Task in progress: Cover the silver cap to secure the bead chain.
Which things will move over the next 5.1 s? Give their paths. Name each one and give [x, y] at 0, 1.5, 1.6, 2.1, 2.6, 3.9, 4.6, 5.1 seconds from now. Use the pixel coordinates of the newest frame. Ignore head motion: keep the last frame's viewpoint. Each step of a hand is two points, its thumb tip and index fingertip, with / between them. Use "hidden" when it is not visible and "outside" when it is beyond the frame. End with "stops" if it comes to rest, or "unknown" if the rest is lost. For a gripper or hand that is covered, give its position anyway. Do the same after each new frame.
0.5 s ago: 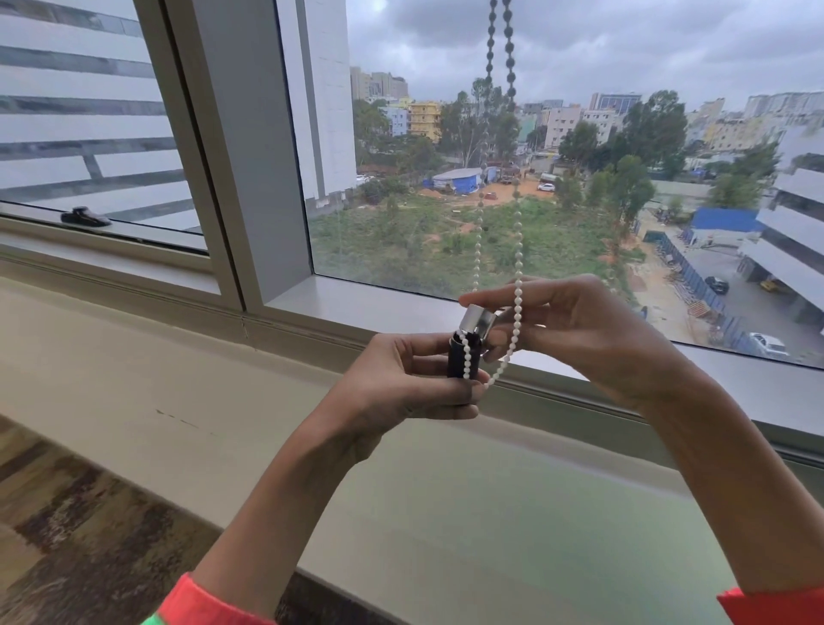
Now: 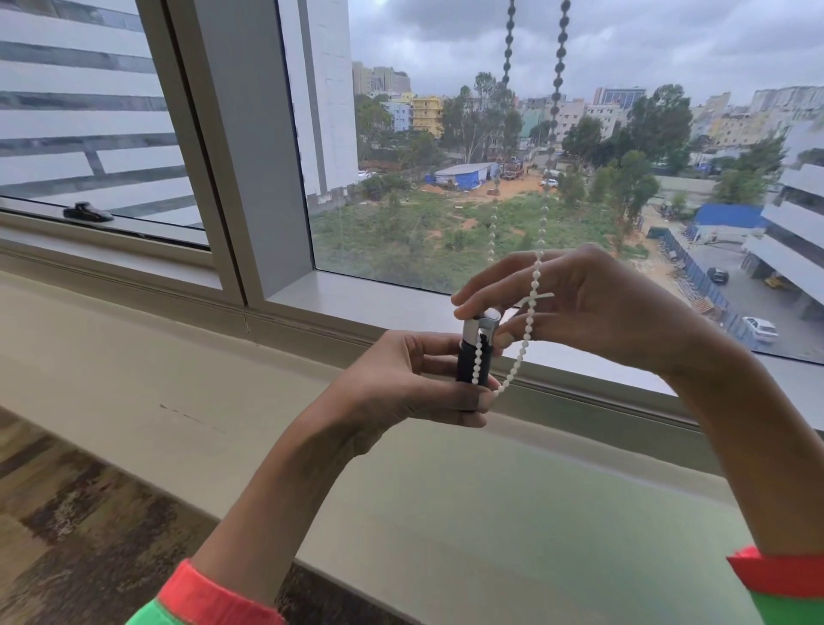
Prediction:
silver cap: [480, 327] [475, 332] [475, 330] [477, 319] [471, 320] [471, 314] [461, 346] [427, 380]
black chain weight: [472, 366] [479, 371] [478, 370] [472, 362] [471, 360] [479, 360] [465, 369] [439, 408]
white bead chain: [541, 238] [539, 238] [531, 240] [532, 234] [533, 235] [566, 234] [524, 233] [439, 210]
left hand: [485, 406]/[500, 368] [486, 413]/[511, 369] [487, 412]/[514, 372] [476, 408]/[502, 361] [477, 405]/[493, 366] [485, 384]/[507, 353] [488, 410]/[492, 369] [453, 414]/[425, 327]
right hand: [494, 342]/[462, 311] [499, 335]/[459, 298] [498, 334]/[457, 303] [499, 324]/[463, 293] [494, 323]/[457, 291] [492, 311]/[462, 295] [478, 348]/[450, 318] [465, 393]/[452, 368]

